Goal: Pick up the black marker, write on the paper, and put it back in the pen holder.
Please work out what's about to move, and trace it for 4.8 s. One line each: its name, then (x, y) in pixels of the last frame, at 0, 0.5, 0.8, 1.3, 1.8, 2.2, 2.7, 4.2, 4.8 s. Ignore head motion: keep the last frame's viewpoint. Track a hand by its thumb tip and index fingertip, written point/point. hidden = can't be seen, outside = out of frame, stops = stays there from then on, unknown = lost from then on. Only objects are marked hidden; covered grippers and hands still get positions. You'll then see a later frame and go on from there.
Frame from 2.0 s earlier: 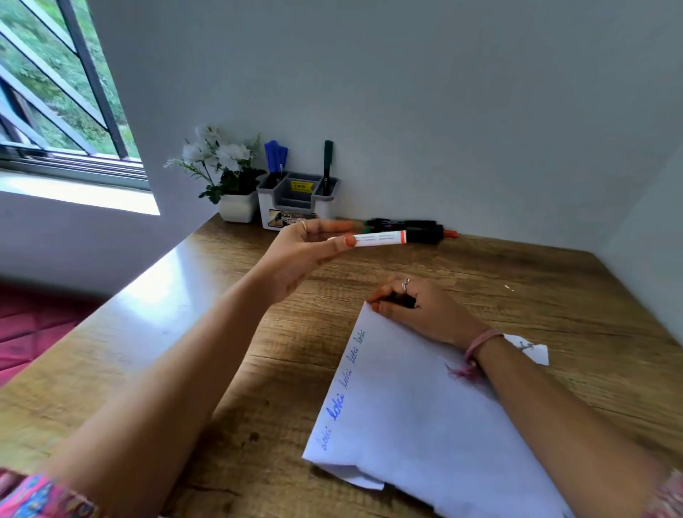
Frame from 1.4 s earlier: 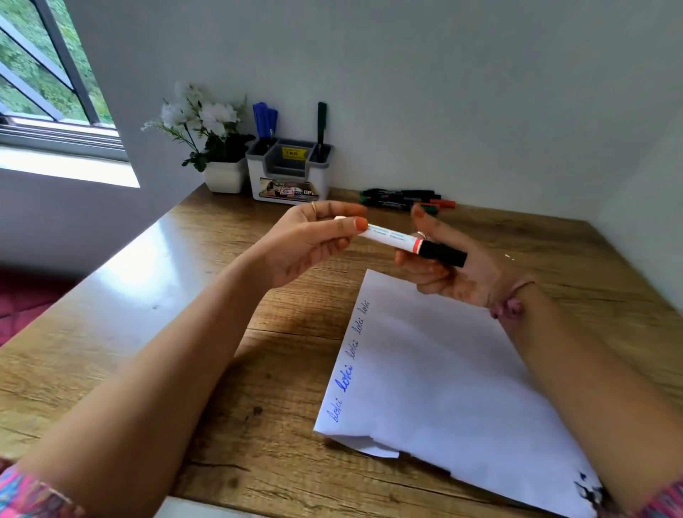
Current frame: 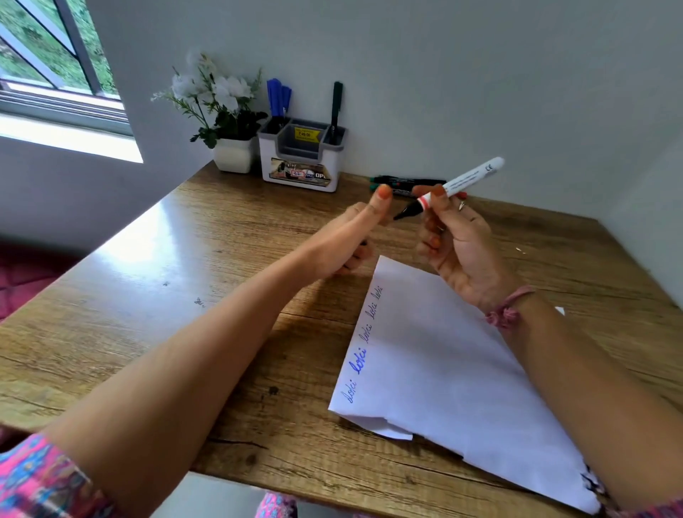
white marker with black cap: (450, 188) (424, 218) (420, 237) (420, 241) (421, 242) (419, 239) (422, 237) (428, 232) (407, 238)
left hand: (392, 188)/(391, 222) (380, 271)/(384, 258) (379, 269)/(385, 258) (375, 265)/(382, 257) (377, 267)/(383, 257) (376, 267)/(384, 256) (378, 265)/(384, 256) (355, 248)/(367, 234) (357, 245)/(375, 218)
right hand: (431, 192)/(414, 193) (399, 243)/(390, 241) (396, 257)/(399, 259) (392, 267)/(399, 266) (394, 264)/(398, 265) (392, 261)/(396, 261) (393, 258)/(398, 258) (408, 231)/(398, 227) (393, 238)/(393, 236)

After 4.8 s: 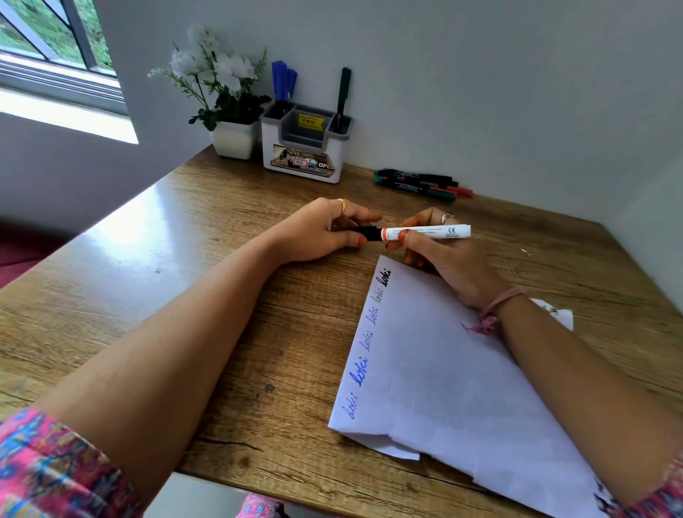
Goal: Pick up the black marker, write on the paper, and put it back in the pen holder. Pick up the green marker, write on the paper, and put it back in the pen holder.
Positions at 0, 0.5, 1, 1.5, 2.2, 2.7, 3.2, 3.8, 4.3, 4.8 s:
white marker with black cap: (414, 233) (404, 230) (413, 212) (354, 198) (296, 87) (337, 77) (341, 109) stops
left hand: (362, 238)/(382, 211) (357, 227)/(371, 209) (363, 216)/(373, 199) (324, 159)/(328, 153) (274, 45)/(261, 38) (341, 37)/(326, 28) (354, 75)/(339, 63) (345, 71)/(329, 61) (402, 161)/(405, 153) (398, 186)/(400, 178)
right hand: (400, 233)/(400, 230) (397, 235)/(395, 223) (385, 248)/(382, 233) (399, 248)/(386, 243) (400, 251)/(387, 253) stops

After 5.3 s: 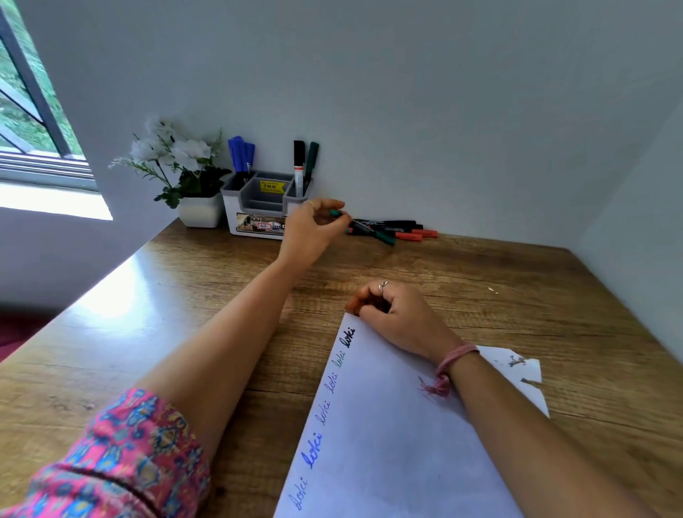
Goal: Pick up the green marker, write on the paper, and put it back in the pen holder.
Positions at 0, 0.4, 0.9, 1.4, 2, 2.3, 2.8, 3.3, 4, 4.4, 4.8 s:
green marker with black barrel: (362, 226) (326, 226) (348, 292) (364, 284) (381, 257) (402, 254) (364, 346) (367, 426) (370, 431) (371, 431) (370, 424)
left hand: (349, 218)/(343, 206) (301, 188)/(303, 188) (335, 243)/(345, 241) (366, 266)/(378, 318) (373, 259)/(377, 296) (323, 247)/(335, 282) (348, 330)/(343, 319) (350, 338)/(352, 314) stops
right hand: (363, 307)/(350, 310) (365, 305)/(350, 309) (359, 266)/(357, 300) (359, 279)/(355, 291) (371, 258)/(357, 265) (393, 248)/(383, 253) (349, 343)/(318, 355) (338, 473)/(327, 471) (335, 489)/(330, 490) (333, 487)/(330, 485) (336, 479)/(330, 477)

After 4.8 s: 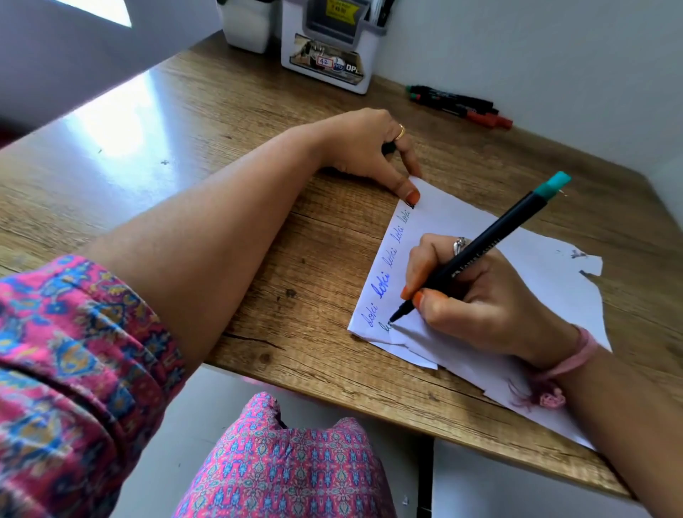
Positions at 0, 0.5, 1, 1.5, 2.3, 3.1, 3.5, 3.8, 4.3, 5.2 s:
green marker with black barrel: (480, 247) (482, 245) (487, 242) (483, 243) (577, 175) (495, 179) (500, 187) (503, 188) (446, 57) outside
left hand: (422, 192)/(422, 174) (423, 192)/(423, 171) (422, 190)/(423, 171) (421, 194)/(420, 156) (427, 151)/(443, 141) (436, 156)/(454, 147) (442, 164)/(466, 151) (451, 168)/(468, 153) (397, 37)/(401, 14) outside
right hand: (419, 299)/(411, 297) (420, 295)/(412, 296) (421, 295)/(412, 292) (415, 291)/(410, 292) (530, 160)/(510, 154) (469, 181)/(475, 159) (471, 187)/(483, 162) (472, 186)/(483, 160) (435, 215)/(435, 196) (439, 220)/(421, 205)

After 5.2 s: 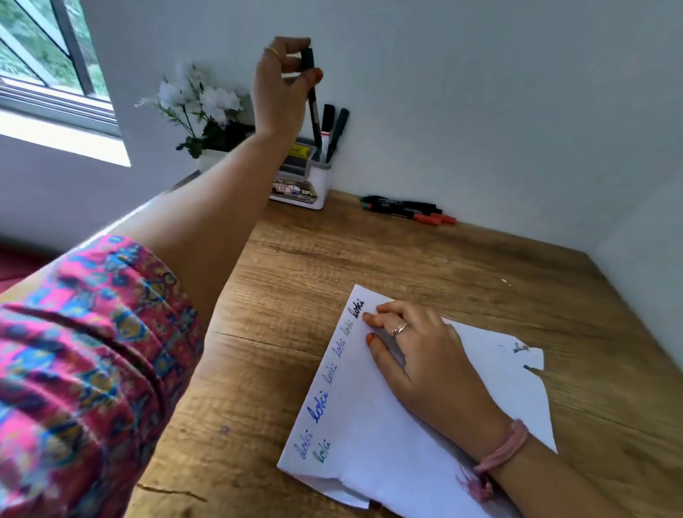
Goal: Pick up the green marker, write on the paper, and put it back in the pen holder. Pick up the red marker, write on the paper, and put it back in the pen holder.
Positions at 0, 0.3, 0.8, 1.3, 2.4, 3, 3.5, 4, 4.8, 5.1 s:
green marker with black barrel: (313, 104) (319, 125) (321, 133) stops
red marker with black barrel: (402, 214) (402, 214) (402, 214) (402, 214) (350, 228) (378, 286) (422, 284) (442, 277) (441, 307) (424, 361)
left hand: (313, 76)/(305, 49) (330, 105)/(320, 80) (331, 127)/(315, 94) (392, 170)/(397, 156) (354, 184)/(354, 179) (385, 224)/(390, 224) (417, 252)/(423, 307) (427, 276)/(412, 316) (345, 343)/(372, 297) (326, 376)/(366, 288)
right hand: (372, 334)/(363, 315) (374, 332)/(361, 312) (371, 333)/(361, 312) (373, 332)/(362, 313) (372, 331)/(366, 311) (406, 284)/(404, 316) (400, 292)/(396, 303) (417, 287)/(399, 295) (387, 325)/(374, 323) (357, 407)/(336, 397)

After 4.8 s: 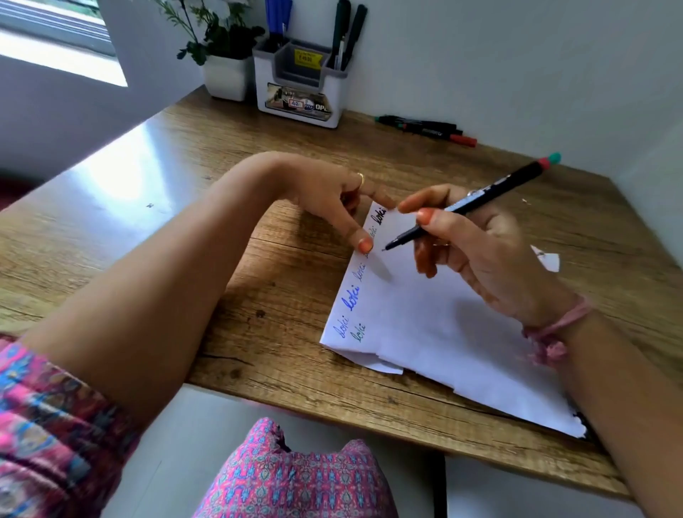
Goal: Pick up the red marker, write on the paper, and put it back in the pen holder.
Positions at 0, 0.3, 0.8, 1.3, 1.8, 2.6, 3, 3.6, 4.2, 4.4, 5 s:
red marker with black barrel: (473, 201) (448, 253) (428, 244) (426, 247) (429, 246) (429, 240) (434, 238) (431, 237) (476, 221) (474, 213) (441, 214)
left hand: (371, 246)/(396, 206) (354, 274)/(389, 201) (355, 276)/(391, 201) (356, 275)/(390, 201) (355, 275)/(391, 202) (355, 275)/(391, 201) (356, 275)/(392, 201) (354, 273)/(392, 201) (370, 212)/(388, 202) (371, 210)/(387, 198) (381, 211)/(396, 194)
right hand: (419, 216)/(406, 215) (389, 293)/(369, 283) (385, 295)/(373, 296) (380, 298)/(370, 299) (382, 296)/(371, 297) (382, 285)/(373, 288) (384, 285)/(379, 290) (382, 283)/(375, 285) (435, 203)/(412, 198) (435, 199)/(439, 193) (407, 207)/(409, 191)

